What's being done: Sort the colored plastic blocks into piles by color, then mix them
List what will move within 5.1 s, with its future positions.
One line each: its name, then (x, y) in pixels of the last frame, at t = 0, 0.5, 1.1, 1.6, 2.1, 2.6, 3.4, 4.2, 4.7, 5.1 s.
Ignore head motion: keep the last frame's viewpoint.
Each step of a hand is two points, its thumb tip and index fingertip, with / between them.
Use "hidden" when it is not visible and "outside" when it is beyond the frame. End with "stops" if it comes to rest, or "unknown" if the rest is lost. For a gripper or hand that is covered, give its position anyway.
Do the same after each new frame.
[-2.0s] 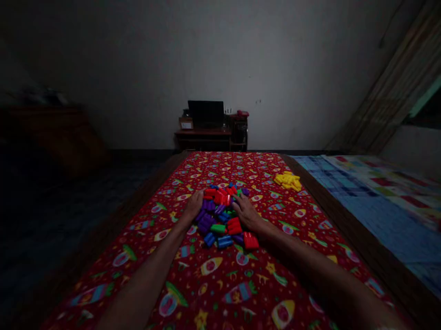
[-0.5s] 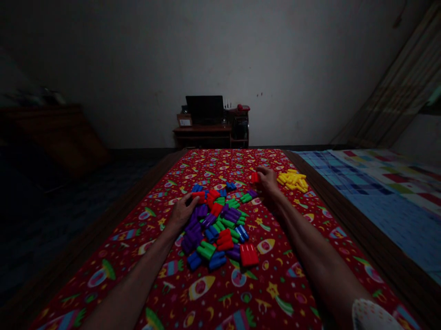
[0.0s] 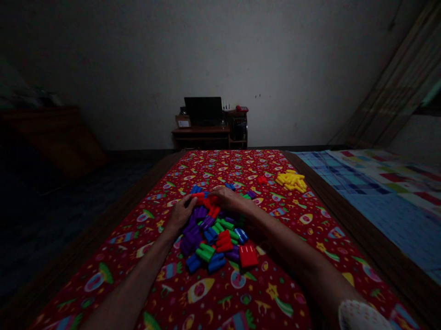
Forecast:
red ribbed block: (224, 242) (224, 242) (224, 242) (224, 242) (224, 242) (224, 242) (224, 242) (224, 242) (226, 227) (259, 174)
red ribbed block: (198, 195) (198, 194) (246, 171) (250, 170) (250, 170) (250, 170) (250, 170) hidden hidden hidden
right hand: (215, 202)/(208, 204) (247, 177)/(243, 173) (247, 172)/(246, 168) (213, 203)/(206, 202) (253, 173)/(252, 170) (215, 192)/(212, 192) (214, 217)/(210, 213) (249, 172)/(247, 171) (227, 235)/(220, 225) (256, 172)/(257, 169)

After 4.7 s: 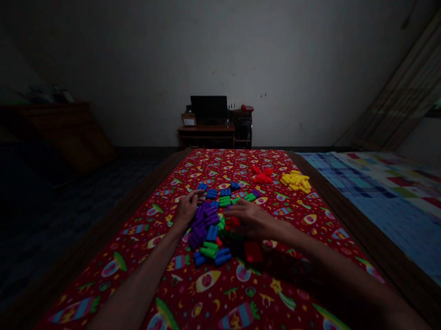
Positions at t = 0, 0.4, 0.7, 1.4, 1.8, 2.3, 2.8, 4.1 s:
large red block: (254, 252) (254, 252) (254, 252) (259, 178) hidden hidden hidden hidden
red ribbed block: (233, 223) (265, 174) hidden hidden hidden hidden hidden hidden
left hand: (199, 194)/(204, 193) (199, 195)/(205, 193) (199, 195)/(205, 193) (200, 195)/(205, 194) (199, 196)/(205, 194) (199, 195)/(205, 194) (200, 195)/(204, 195) (241, 193)/(244, 189)
right hand: (233, 230)/(226, 220) (261, 171)/(262, 168) (250, 218)/(245, 218) (258, 179)/(254, 172) (218, 244)/(218, 247) (223, 228)/(223, 224) (265, 186)/(265, 186) (263, 194)/(259, 183)

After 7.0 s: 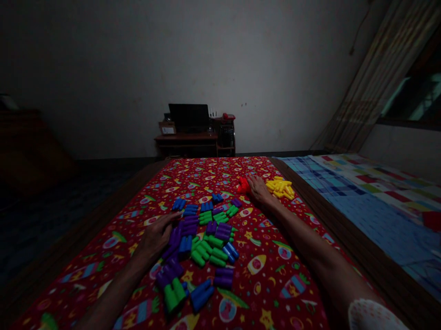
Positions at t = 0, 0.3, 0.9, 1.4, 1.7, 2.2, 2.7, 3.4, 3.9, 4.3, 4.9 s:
green ribbed block: hidden hidden hidden hidden hidden hidden hidden (272, 205) (288, 209) (304, 213) hidden
green ribbed block: hidden hidden hidden hidden hidden hidden hidden hidden hidden (263, 208) (285, 211)
left hand: (170, 224)/(181, 215) (171, 224)/(181, 216) (170, 224)/(182, 216) (171, 224)/(182, 216) (172, 220)/(180, 214) (189, 229)/(193, 217) (208, 262)/(212, 248) (203, 237)/(206, 227) (220, 249)/(210, 231) (224, 258)/(225, 233) (219, 258)/(221, 241)
right hand: (249, 183)/(245, 178) (249, 183)/(246, 179) (246, 177)/(246, 173) (233, 184)/(232, 180) (222, 235)/(216, 223) (232, 234)/(226, 223) (233, 244)/(223, 236) (273, 205)/(275, 210) (268, 206)/(264, 208) (264, 207)/(267, 215) (268, 206)/(265, 212)

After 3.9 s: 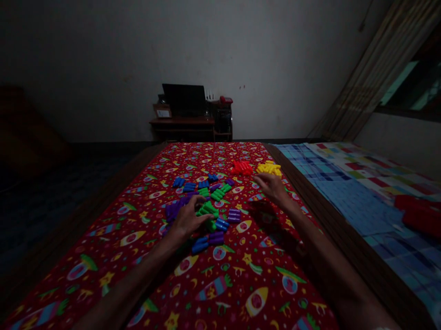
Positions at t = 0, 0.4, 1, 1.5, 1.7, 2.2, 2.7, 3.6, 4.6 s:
green ribbed block: (226, 188) (226, 188) (226, 188) (226, 188) (226, 188) (226, 188) (226, 188) (226, 188) (264, 180)
green ribbed block: (271, 185) (284, 188) hidden hidden hidden hidden hidden hidden hidden
green ribbed block: hidden (249, 183) (267, 186) (281, 189) (281, 189) (281, 189) hidden hidden hidden
green ribbed block: hidden hidden hidden (208, 219) (209, 219) (214, 214) (272, 191) hidden hidden
left hand: (213, 215)/(205, 202) (216, 221)/(218, 204) (213, 222)/(215, 210) (203, 210)/(206, 207) (197, 215)/(200, 213) (194, 217)/(194, 211) (192, 214)/(192, 213) (184, 197)/(187, 196) (164, 201)/(170, 197)
right hand: (255, 183)/(251, 185) (252, 184)/(254, 191) (255, 184)/(253, 189) (214, 226)/(211, 221) (218, 225)/(213, 223) (220, 218)/(216, 214) (276, 185)/(275, 185) (277, 182)/(279, 182) (264, 183)/(262, 180)

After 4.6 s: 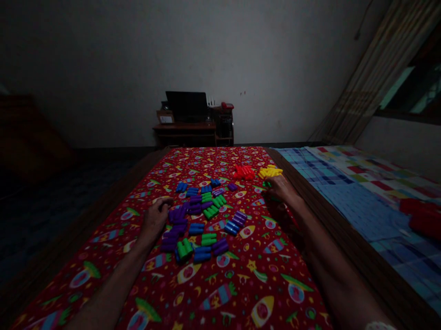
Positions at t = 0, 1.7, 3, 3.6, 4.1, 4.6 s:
green ribbed block: (207, 197) (207, 197) (207, 197) (207, 197) (211, 197) (270, 191)
green ribbed block: (211, 212) (211, 212) (269, 190) hidden hidden hidden

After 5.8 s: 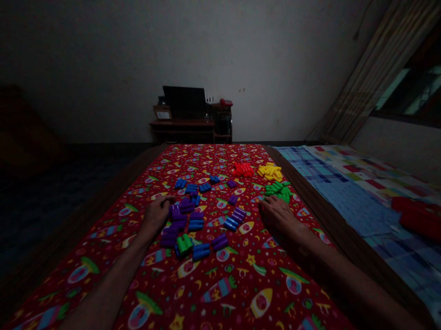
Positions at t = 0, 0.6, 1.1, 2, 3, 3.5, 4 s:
right hand: (269, 212)/(259, 204) (285, 188)/(278, 184) (274, 184)/(266, 183) (179, 255)/(178, 246) (291, 204)/(291, 198) (284, 187)/(283, 180) (252, 199)/(246, 197)

